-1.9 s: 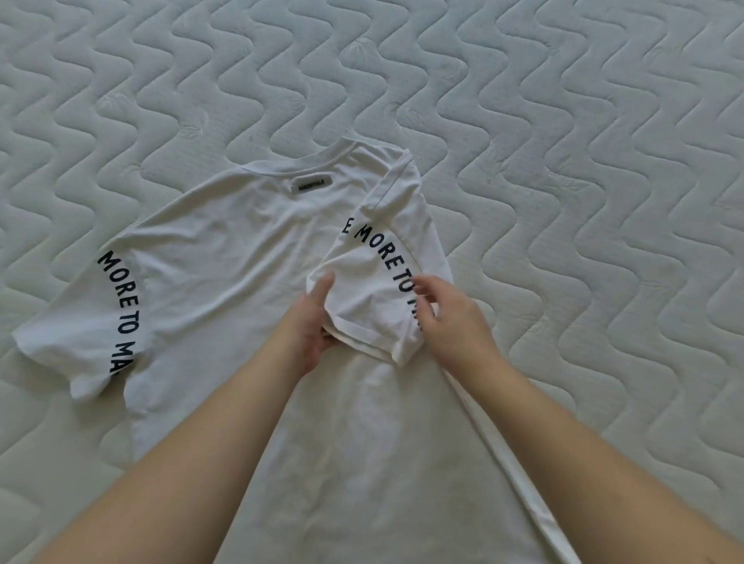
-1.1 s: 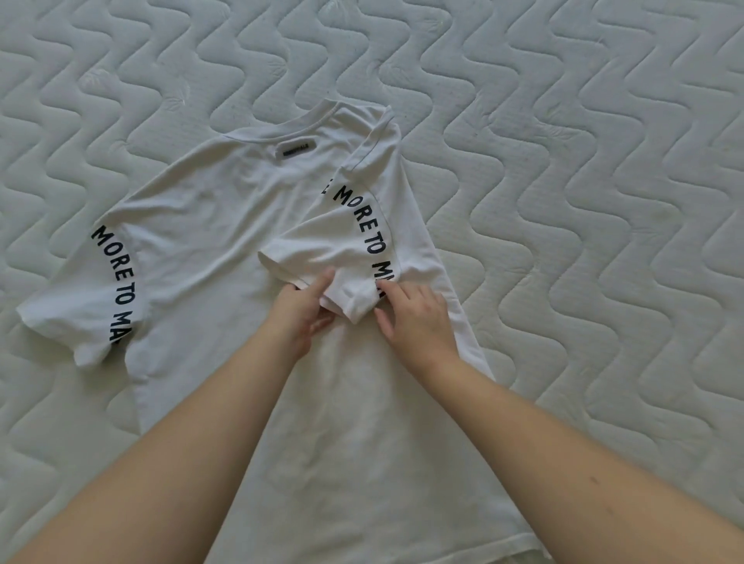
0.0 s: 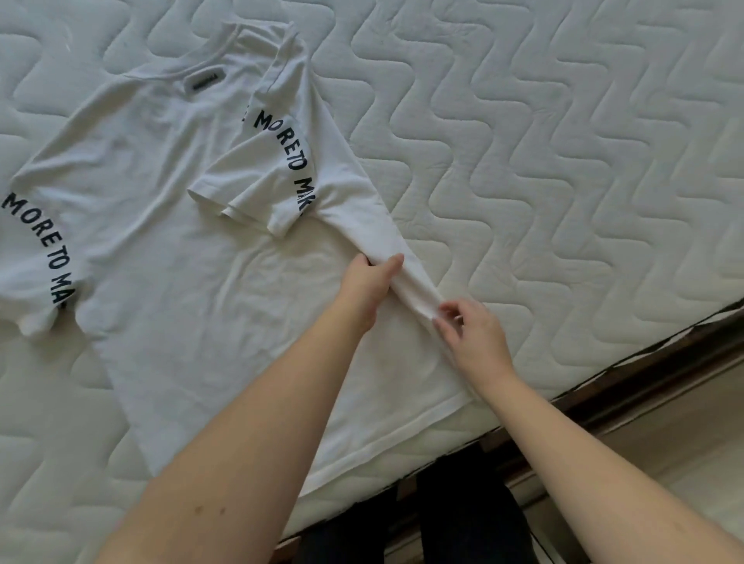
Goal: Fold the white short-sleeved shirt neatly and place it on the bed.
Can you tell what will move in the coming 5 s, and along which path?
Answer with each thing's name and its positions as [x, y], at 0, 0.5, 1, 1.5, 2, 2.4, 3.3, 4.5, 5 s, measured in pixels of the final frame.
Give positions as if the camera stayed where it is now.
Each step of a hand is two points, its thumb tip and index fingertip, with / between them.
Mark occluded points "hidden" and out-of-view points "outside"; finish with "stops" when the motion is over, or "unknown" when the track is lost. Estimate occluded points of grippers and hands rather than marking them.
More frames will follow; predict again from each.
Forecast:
white T-shirt with black lettering: [256, 273] [248, 278] [252, 281] [254, 287] [250, 284] [247, 277] [241, 279] [234, 285] [207, 295]
left hand: [400, 256]/[387, 257] [403, 318]/[399, 319] [422, 388]/[414, 383] [380, 342]/[377, 349] [339, 255]/[338, 259] [332, 207]/[329, 220] [372, 333]/[372, 336] [338, 414]/[339, 432] [166, 449]/[146, 439]
right hand: [436, 320]/[438, 312] [448, 368]/[458, 363] [454, 378]/[466, 381] [458, 368]/[477, 367] [441, 341]/[462, 359] [442, 343]/[459, 356] [452, 381]/[465, 383] [409, 352]/[424, 355] [199, 357]/[205, 357]

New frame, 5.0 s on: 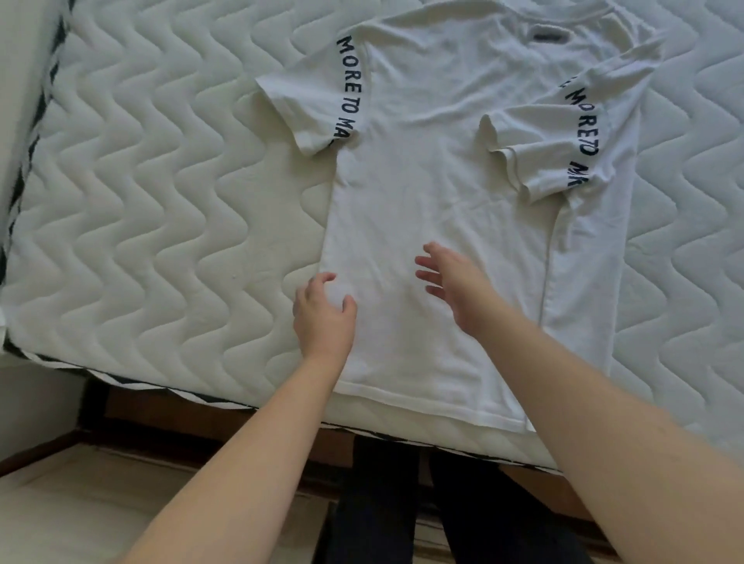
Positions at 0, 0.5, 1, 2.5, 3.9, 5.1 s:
white T-shirt with black lettering: [471, 203] [463, 205] [471, 201] [450, 196] [495, 204] [507, 195]
left hand: [347, 297]/[334, 280] [338, 284]/[324, 280] [346, 203]/[334, 204] [333, 56]/[316, 62] [417, 49]/[424, 18] [405, 106]/[395, 127]
right hand: [429, 246]/[419, 250] [423, 198]/[404, 211] [431, 155]/[408, 172] outside/[426, 17] [463, 87]/[483, 99] [455, 146]/[452, 177]

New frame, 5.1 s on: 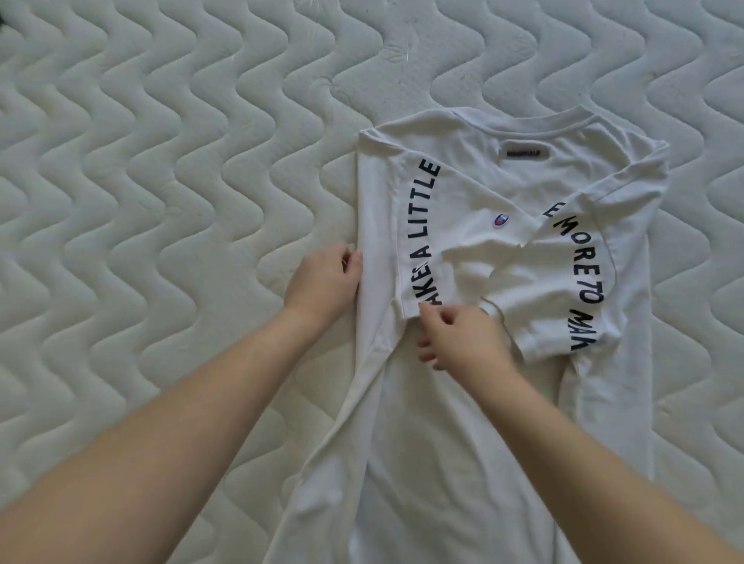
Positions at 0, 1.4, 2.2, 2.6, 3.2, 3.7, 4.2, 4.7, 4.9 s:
white T-shirt with black lettering: [494, 366] [495, 391] [489, 390] [492, 391] [496, 395] [498, 373] [499, 365] [499, 373] [496, 371]
left hand: [357, 251]/[348, 273] [317, 540]/[307, 516] outside outside [346, 420]/[337, 399] [365, 333]/[344, 315] [371, 341]/[353, 324] [385, 315]/[364, 313] [454, 322]/[443, 272]
right hand: [422, 304]/[423, 338] [363, 498]/[361, 487] outside outside [416, 401]/[407, 413] [416, 310]/[424, 322] [438, 295]/[444, 307] [517, 260]/[494, 298] [506, 228]/[504, 262]

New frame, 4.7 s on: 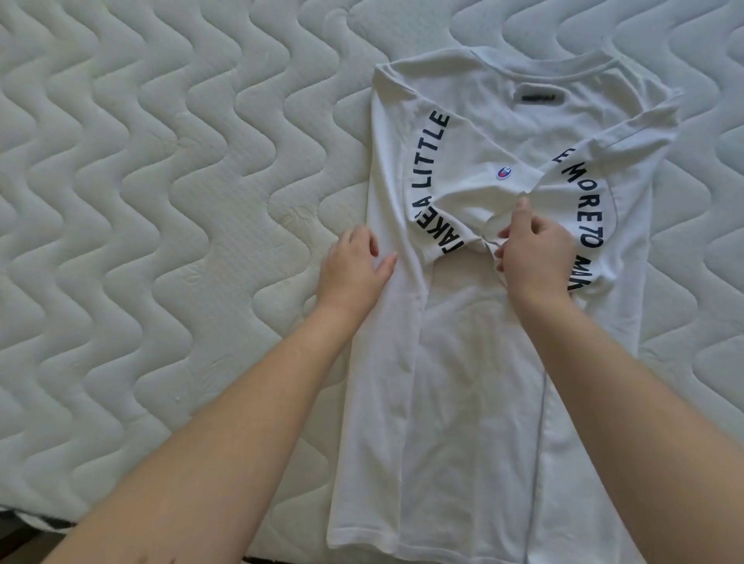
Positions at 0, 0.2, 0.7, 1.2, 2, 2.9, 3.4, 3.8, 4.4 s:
left hand: [391, 253]/[372, 250] [458, 261]/[450, 213] [462, 251]/[462, 241] [362, 109]/[385, 75] [392, 99]/[397, 85] [399, 84]/[385, 80] [404, 110]/[390, 126] [388, 221]/[386, 233] [384, 366]/[381, 364]
right hand: [524, 199]/[498, 238] [515, 171]/[510, 208] [530, 127]/[529, 128] [507, 157]/[518, 151] [517, 174]/[512, 177] [512, 189]/[517, 172] [485, 247]/[488, 253] [402, 324]/[408, 329] [366, 447]/[365, 433]

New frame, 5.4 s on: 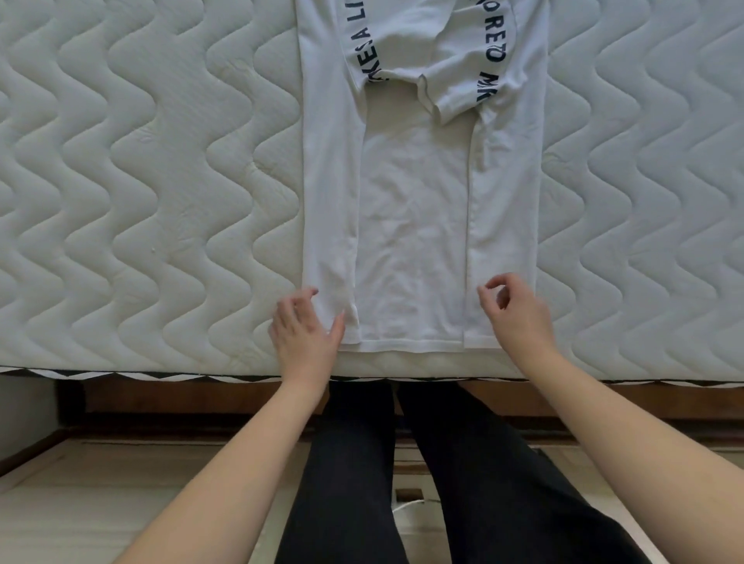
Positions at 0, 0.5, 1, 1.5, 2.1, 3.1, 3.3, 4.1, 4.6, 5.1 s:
white T-shirt with black lettering: [421, 140] [424, 142] [424, 136] [419, 135] [423, 142] [425, 152] [426, 150] [438, 152] [435, 214] [431, 126]
left hand: [340, 316]/[309, 295] [360, 291]/[352, 288] [355, 329]/[359, 315] [380, 321]/[366, 330] [332, 283]/[303, 271] [324, 362]/[350, 327] [326, 354]/[352, 322] [314, 354]/[357, 337] [361, 352]/[356, 344] [334, 102]/[352, 100]
right hand: [480, 287]/[486, 289] [505, 287]/[539, 272] [365, 179]/[374, 171] [366, 156]/[377, 165] [368, 291]/[374, 282] [509, 361]/[490, 318] [515, 357]/[487, 314] [536, 361]/[517, 342] [552, 368]/[551, 349] [564, 111]/[547, 108]

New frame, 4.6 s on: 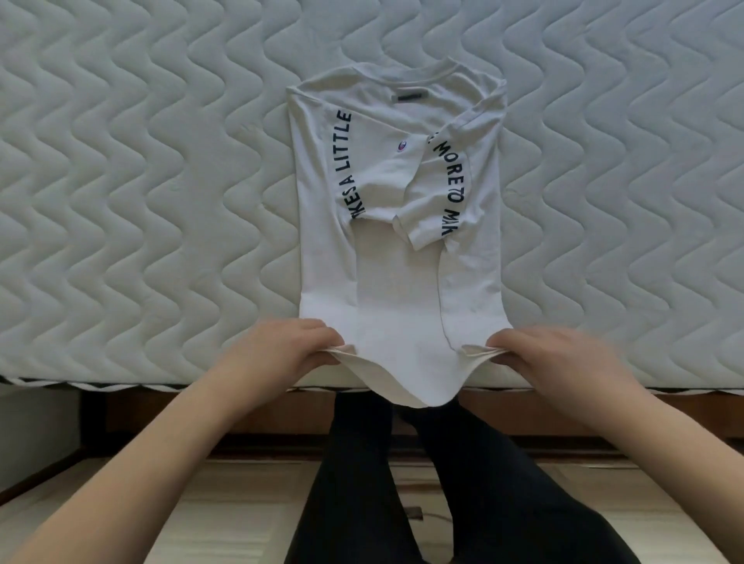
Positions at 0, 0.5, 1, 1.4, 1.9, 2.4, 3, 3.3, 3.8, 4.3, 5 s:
white T-shirt with black lettering: [399, 244] [393, 179] [399, 166] [400, 167] [404, 170] [401, 155] outside [428, 23] [419, 139] stops
left hand: [341, 352]/[339, 349] [320, 164]/[333, 162] [333, 97]/[333, 90] [335, 85]/[328, 80] [337, 81]/[324, 64] [324, 85]/[326, 77] outside [319, 67]/[335, 77] [344, 254]/[348, 219] [326, 190]/[316, 191] [323, 192]/[322, 194]
right hand: [499, 366]/[496, 350] [491, 166]/[481, 163] [466, 84]/[465, 82] [457, 80]/[459, 76] [460, 86]/[469, 65] [467, 79]/[477, 70] outside [538, 99]/[533, 86] [505, 252]/[501, 220] [507, 189]/[519, 180] [521, 191]/[508, 197]

